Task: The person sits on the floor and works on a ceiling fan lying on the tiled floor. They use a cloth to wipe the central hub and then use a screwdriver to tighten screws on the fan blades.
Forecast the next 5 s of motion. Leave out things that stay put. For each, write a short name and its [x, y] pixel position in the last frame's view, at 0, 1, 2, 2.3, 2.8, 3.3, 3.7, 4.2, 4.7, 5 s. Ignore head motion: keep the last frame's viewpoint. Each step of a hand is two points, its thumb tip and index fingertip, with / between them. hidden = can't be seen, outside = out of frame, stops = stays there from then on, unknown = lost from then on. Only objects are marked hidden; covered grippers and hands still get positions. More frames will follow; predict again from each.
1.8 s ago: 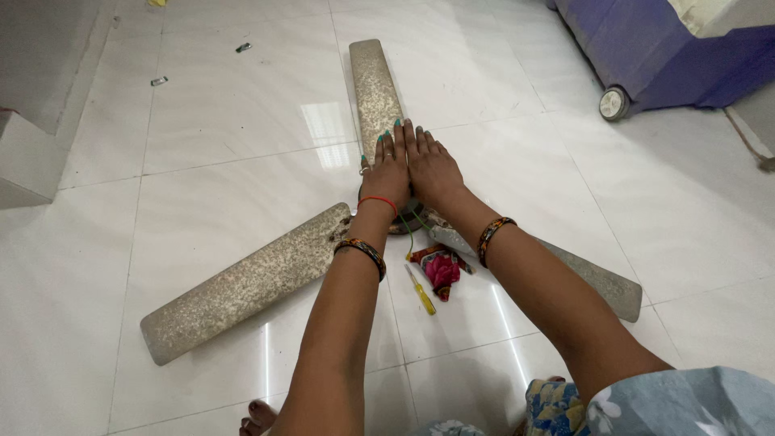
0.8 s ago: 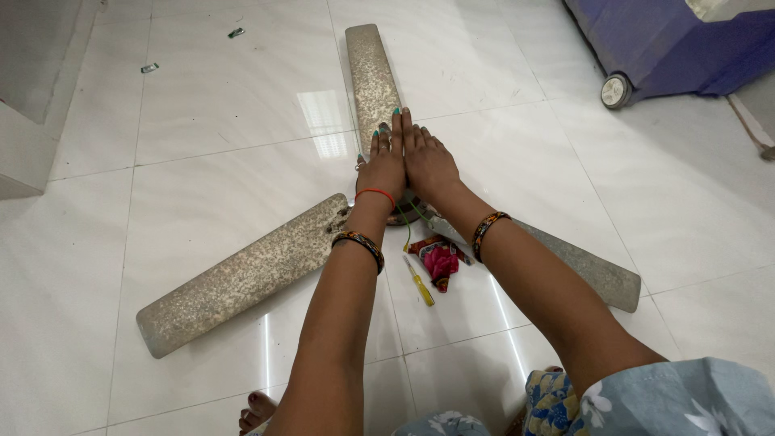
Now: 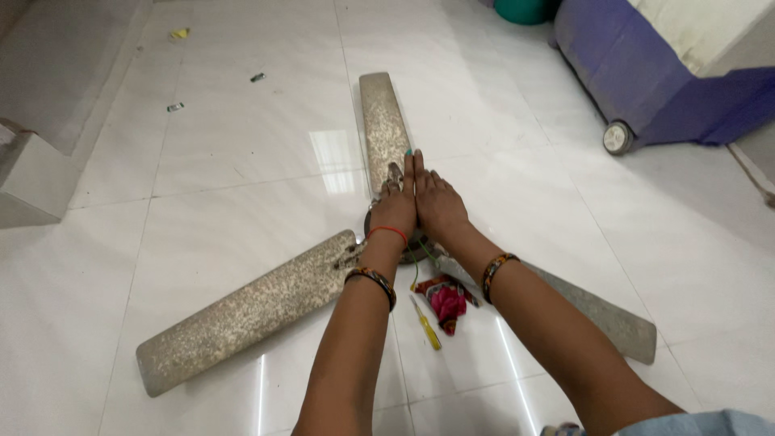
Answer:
pink floral cloth: [446, 300] [446, 300] [446, 300] [446, 300] [446, 300] [446, 300] [446, 300] [446, 300] [446, 310] [406, 284]
left hand: [408, 200]/[404, 155] [409, 187]/[406, 139] [408, 196]/[404, 147] [408, 198]/[405, 149] [406, 194]/[404, 144] [411, 197]/[408, 148] [413, 193]/[409, 143] [401, 209]/[383, 174] [391, 247]/[398, 222] [366, 260]/[377, 241]
right hand: [418, 205]/[421, 164] [419, 190]/[421, 147] [418, 194]/[422, 150] [419, 201]/[421, 153] [420, 201]/[422, 151] [420, 194]/[424, 155] [421, 195]/[425, 154] [443, 229]/[444, 211] [441, 305]/[427, 295] [404, 282]/[398, 272]

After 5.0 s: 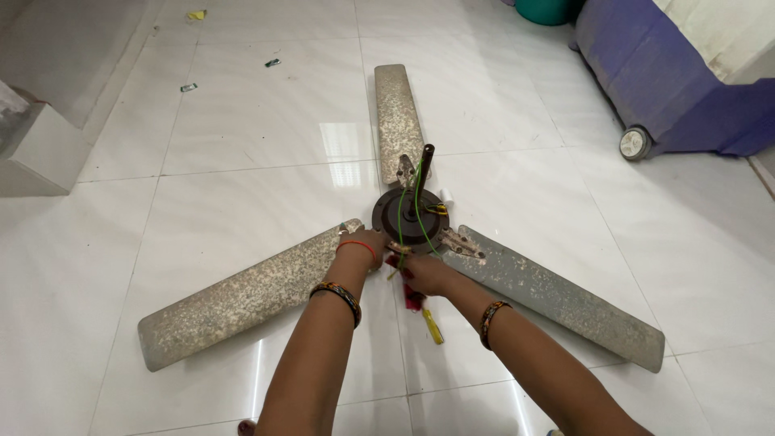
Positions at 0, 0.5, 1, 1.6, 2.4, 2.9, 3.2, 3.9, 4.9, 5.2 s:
pink floral cloth: [409, 286] [389, 245] [377, 245] [378, 217] [420, 192] [429, 198] [452, 173] [384, 185] [404, 184] [392, 193]
left hand: [371, 260]/[383, 241] [372, 234]/[370, 234] [347, 229]/[347, 234] [343, 211]/[345, 210] [367, 185]/[365, 178] [374, 178]/[378, 174] [390, 207]/[393, 202] [344, 182]/[379, 174] [375, 179]/[369, 175] [389, 190]/[397, 193]
right hand: [408, 283]/[402, 273] [397, 244]/[390, 223] [415, 245]/[415, 233] [404, 195]/[397, 199] [474, 145]/[464, 151] [465, 157]/[456, 171] [485, 137]/[475, 141] [347, 208]/[347, 192] [426, 165]/[406, 174] [418, 177]/[406, 179]

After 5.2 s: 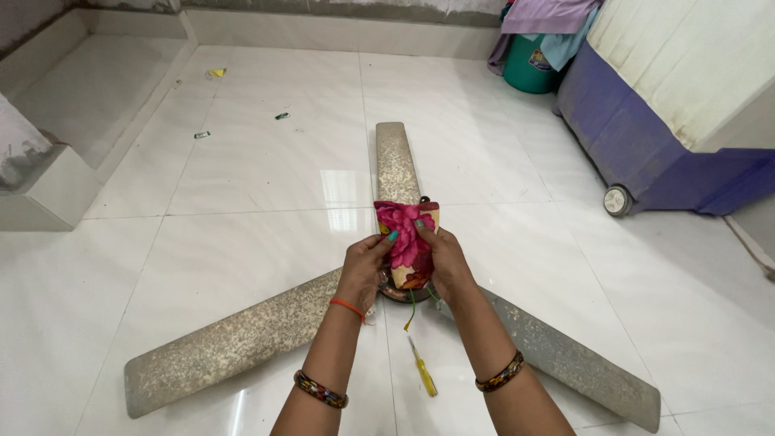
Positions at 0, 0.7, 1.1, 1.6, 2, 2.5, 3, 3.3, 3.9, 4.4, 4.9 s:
pink floral cloth: [407, 242] [390, 296] [392, 328] stops
yellow screwdriver: [423, 368] [423, 368] [416, 348] [427, 341] [452, 315] [455, 301] [465, 238] [465, 223] [436, 216] [441, 211] [441, 224]
left hand: [393, 237]/[400, 240] [368, 286]/[368, 274] [375, 331]/[378, 312] [415, 273]/[391, 261] [412, 281]/[405, 267] [402, 287]/[394, 257] [431, 258]/[410, 204] [441, 245]/[425, 188] [428, 233]/[424, 215] [428, 229]/[427, 209] [421, 241]/[418, 204]
right hand: [420, 226]/[409, 228] [395, 296]/[396, 302] [431, 380]/[417, 359] [436, 346]/[430, 344] [458, 315]/[456, 310] [460, 305]/[457, 297] [458, 238]/[466, 224] [456, 228]/[460, 211] [431, 224]/[433, 208] [436, 212]/[445, 208] [439, 223]/[444, 222]

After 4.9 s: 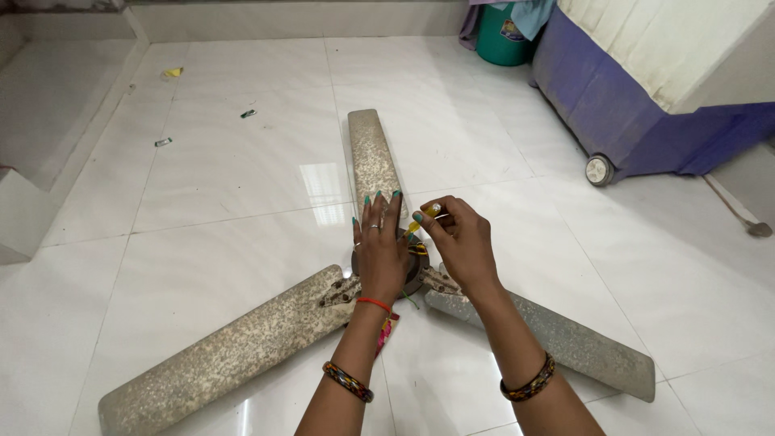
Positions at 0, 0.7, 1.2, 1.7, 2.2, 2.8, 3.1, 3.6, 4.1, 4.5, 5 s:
yellow screwdriver: [420, 220] [449, 261] [434, 262] hidden hidden hidden hidden hidden hidden hidden hidden
left hand: [403, 234]/[396, 195] [401, 220]/[408, 192] [397, 226]/[408, 187] [396, 226]/[409, 187] [397, 225]/[410, 188] [398, 222]/[412, 187] [419, 258]/[421, 236] [416, 286]/[425, 265] [411, 292]/[425, 273] [413, 291]/[426, 272] [422, 286]/[424, 276]
right hand: [420, 216]/[424, 214] [452, 265]/[450, 260] [447, 264]/[432, 256] [449, 267]/[433, 262] [437, 275]/[443, 274] [445, 274]/[442, 268] [438, 274]/[440, 272] [438, 272]/[439, 272] [433, 273]/[435, 269] [436, 274]/[437, 272] [424, 281]/[431, 272]

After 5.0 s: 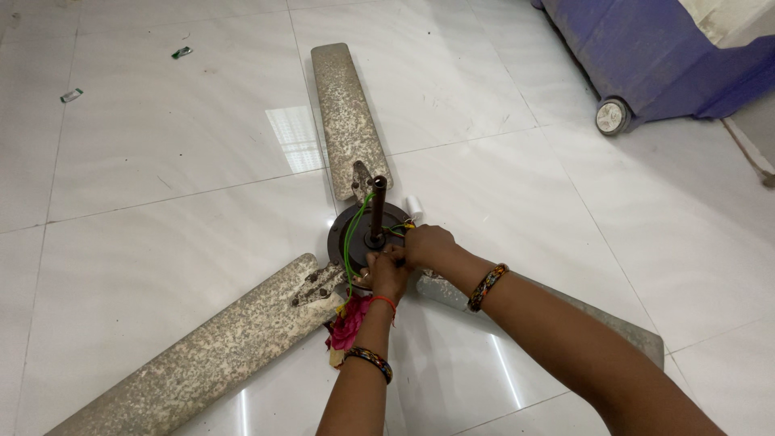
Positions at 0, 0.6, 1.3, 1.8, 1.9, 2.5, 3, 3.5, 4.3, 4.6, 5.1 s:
left hand: [409, 268]/[410, 257] [401, 276]/[412, 257] [399, 279]/[409, 252] [409, 274]/[414, 258] [413, 270]/[414, 257] [405, 272]/[404, 249] [392, 279]/[408, 253] [393, 276]/[406, 251] [412, 266]/[411, 257] stops
right hand: [411, 270]/[419, 256] [412, 257]/[424, 252] [415, 269]/[421, 257] [416, 261]/[422, 255] [414, 264]/[419, 252] [413, 257]/[419, 250] [419, 255]/[420, 249] [425, 261]/[429, 262] [394, 254]/[418, 243] [421, 254]/[425, 242] [411, 252]/[414, 227]

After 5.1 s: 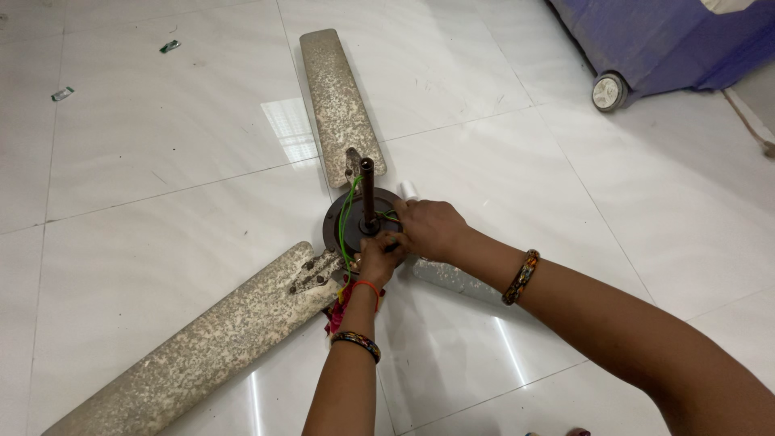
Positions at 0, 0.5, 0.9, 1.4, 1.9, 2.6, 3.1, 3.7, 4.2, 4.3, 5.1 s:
right hand: [404, 238]/[406, 212] [407, 234]/[406, 217] [421, 229]/[412, 218] [415, 228]/[409, 216] [412, 232]/[412, 211] [425, 236]/[412, 213] [425, 234]/[412, 216] [412, 237]/[400, 219] [417, 233]/[404, 215] [411, 230]/[405, 212] [419, 237]/[404, 220]

